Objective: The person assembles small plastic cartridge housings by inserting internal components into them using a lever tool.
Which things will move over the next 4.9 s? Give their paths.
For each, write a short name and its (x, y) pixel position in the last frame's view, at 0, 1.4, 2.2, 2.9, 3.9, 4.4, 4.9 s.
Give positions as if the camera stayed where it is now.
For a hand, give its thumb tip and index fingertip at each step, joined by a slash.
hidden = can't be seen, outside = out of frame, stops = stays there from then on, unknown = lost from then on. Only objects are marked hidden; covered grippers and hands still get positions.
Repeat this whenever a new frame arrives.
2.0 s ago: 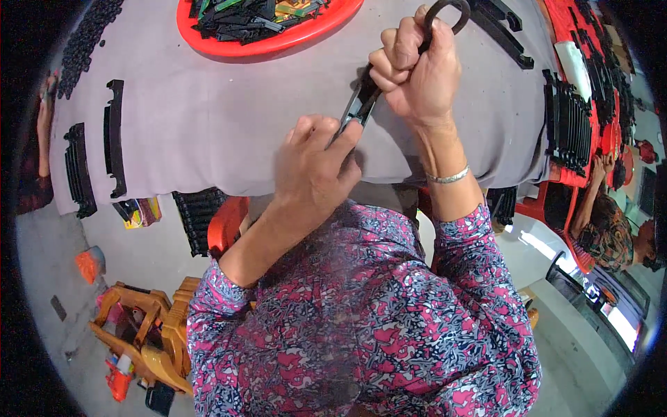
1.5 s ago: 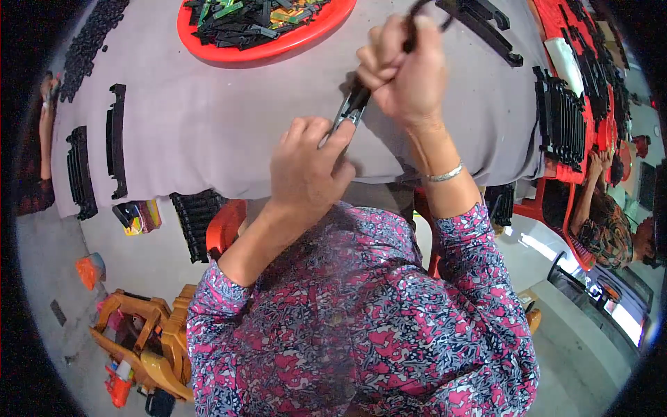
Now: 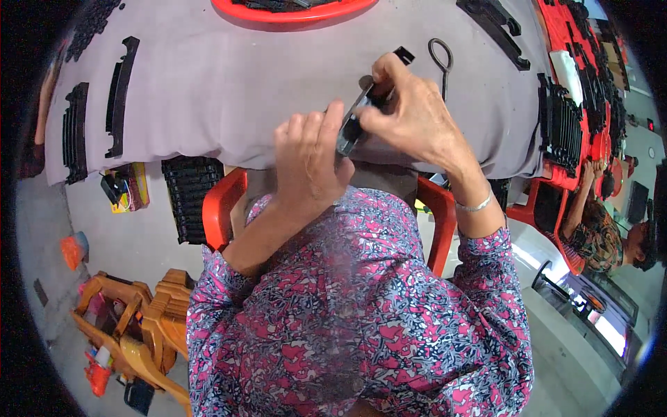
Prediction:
black plastic cartridge housing: (356, 117) (235, 104) (121, 90) stops
black plastic cartridge housing: (498, 35) (498, 35) (498, 35) (480, 24) (355, 83) (352, 95) (355, 94)
left hand: (342, 158)/(337, 98) (238, 153)/(224, 120) (131, 124)/(94, 123) (125, 115)/(97, 116) (326, 110)/(324, 76) (328, 112)/(327, 86) (331, 110)/(330, 85)
right hand: (370, 103)/(382, 83) (348, 103)/(346, 72) (443, 40)/(442, 41) (486, 44)/(497, 35) (429, 61)/(427, 55) outside outside

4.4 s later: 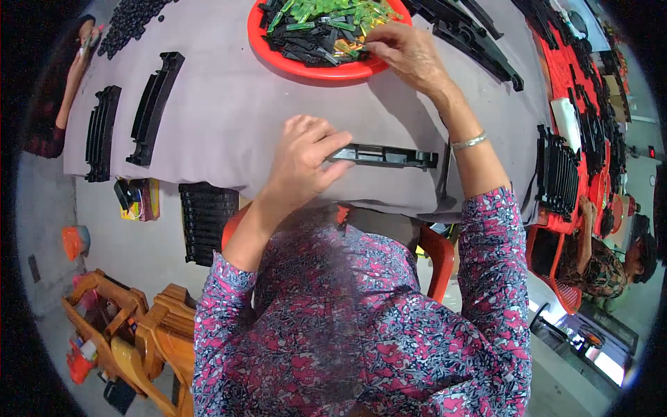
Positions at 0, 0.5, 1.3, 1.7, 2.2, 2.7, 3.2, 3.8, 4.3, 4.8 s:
black plastic cartridge housing: (370, 155) (373, 154) (367, 164) (374, 162) (376, 163) (373, 165) (366, 162) (385, 159) (372, 167) (375, 162)
small translucent green insert: hidden (370, 39) (373, 160) (380, 157) (380, 158) (375, 158) (376, 158) (376, 158) (371, 162) (371, 161)
left hand: (345, 163)/(347, 140) (348, 162)/(349, 139) (354, 177)/(354, 155) (372, 161)/(370, 146) (366, 159)/(365, 150) (361, 158)/(364, 143) (349, 178)/(356, 146) (358, 204)/(385, 178) (438, 345)/(461, 346) (355, 172)/(371, 140)
right hand: (370, 43)/(371, 36) (372, 51)/(379, 49) (389, 162)/(390, 156) (387, 160)/(389, 157) (398, 164)/(400, 157) (382, 181)/(379, 165) (367, 178)/(365, 167) (440, 154)/(443, 148) (387, 176)/(386, 164) (379, 177)/(376, 159)

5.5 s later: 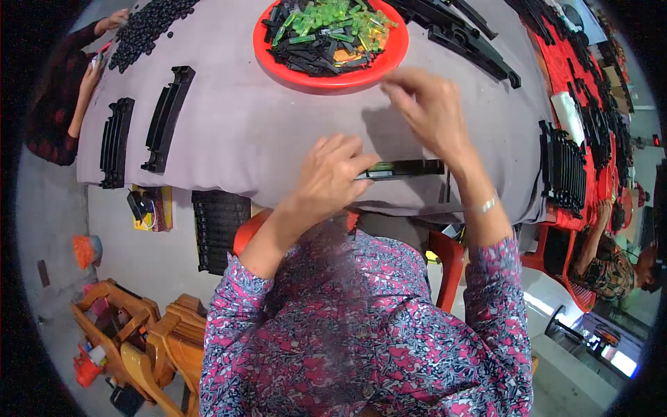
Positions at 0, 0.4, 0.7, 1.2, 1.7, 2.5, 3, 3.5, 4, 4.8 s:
small flat black insert: hidden hidden hidden (360, 102) (378, 138) (386, 168) (389, 167) stops
left hand: (368, 180)/(373, 159) (369, 181)/(375, 162) (369, 183)/(375, 160) (339, 121)/(337, 105) (362, 141)/(367, 132) (363, 185)/(364, 166) (366, 188)/(367, 158) (367, 188)/(370, 154) (366, 188)/(370, 155) (357, 186)/(376, 174)
right hand: (388, 92)/(385, 83) (369, 56)/(362, 52) (365, 59)/(362, 56) (375, 104)/(376, 104) (388, 141)/(391, 134) (401, 163)/(405, 164) (406, 162)/(410, 164) stops

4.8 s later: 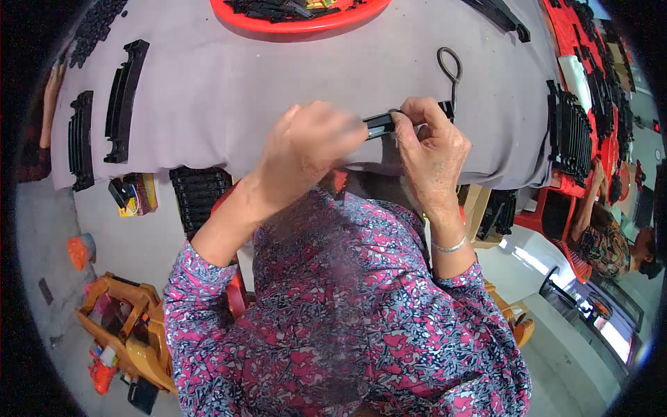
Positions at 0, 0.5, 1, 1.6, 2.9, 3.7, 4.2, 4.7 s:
metal lever tool with loop handle: (453, 97) (453, 97) (453, 97) (453, 97) (461, 107) (487, 92) (465, 111) (484, 99)
black plastic cartridge housing: (375, 127) (374, 127) (369, 123) (367, 125) (382, 122) stops
left hand: (341, 145)/(362, 130) (334, 148)/(361, 132) (338, 152)/(359, 131) (338, 154)/(358, 133) (372, 139)/(382, 124) (369, 138)/(382, 121) stops
right hand: (400, 116)/(406, 113) (401, 116)/(406, 110) (376, 141)/(376, 131) (373, 144)/(370, 133) (456, 90)/(452, 82) (503, 59)/(469, 99) (466, 73)/(451, 119) (493, 68)/(470, 105)

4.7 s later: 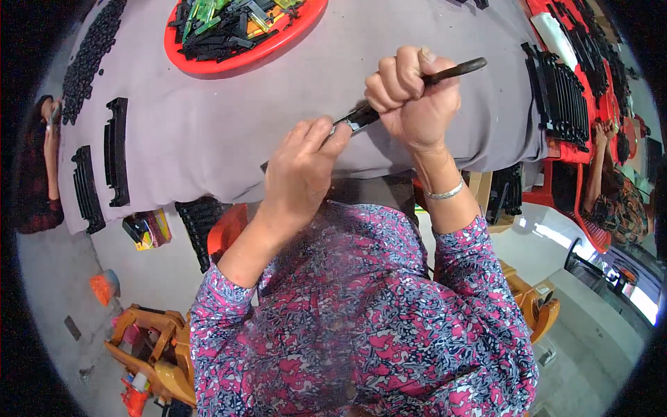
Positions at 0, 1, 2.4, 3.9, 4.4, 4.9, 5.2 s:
metal lever tool with loop handle: (427, 80) (428, 81) (404, 126) (343, 50) (341, 52) (344, 49) (337, 50)
black plastic cartridge housing: (346, 125) (345, 128) (332, 125) (339, 116) stops
left hand: (331, 148)/(342, 126) (328, 146)/(343, 129) (280, 126)/(290, 99) (369, 182)/(370, 143) (367, 183)/(370, 145) stops
right hand: (431, 45)/(420, 91) (431, 49)/(421, 94) (395, 123)/(388, 118) (348, 0)/(351, 46) (338, 4)/(348, 42) outside/(353, 28) outside/(341, 26)

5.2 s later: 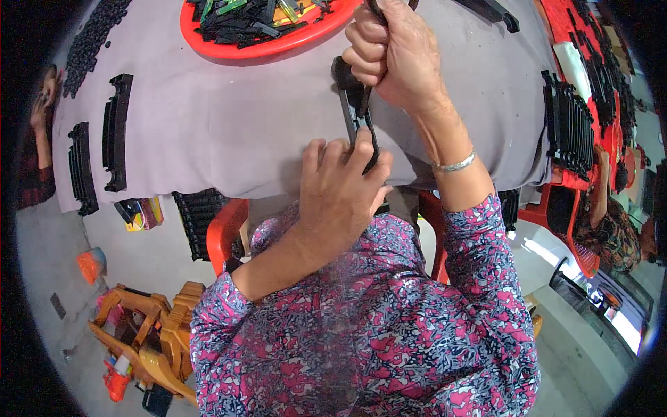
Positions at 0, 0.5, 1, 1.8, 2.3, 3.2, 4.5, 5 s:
metal lever tool with loop handle: (375, 54) (365, 53) (360, 78) (418, 74) stops
black plastic cartridge housing: (360, 123) (359, 121) (360, 122) (363, 124) (363, 121) (374, 127) (131, 114) (134, 109)
left hand: (375, 191)/(387, 156) (378, 188)/(386, 157) (382, 184)/(385, 152) (366, 182)/(368, 150) (380, 199)/(364, 149) (396, 199)/(369, 144) (138, 148)/(120, 141) (142, 138)/(109, 137)
right hand: outside/(382, 30) outside/(368, 25) outside/(363, 22) (413, 34)/(421, 36) (378, 125)/(372, 103) (375, 142)/(381, 109) (247, 141)/(248, 134) (252, 139)/(252, 134)

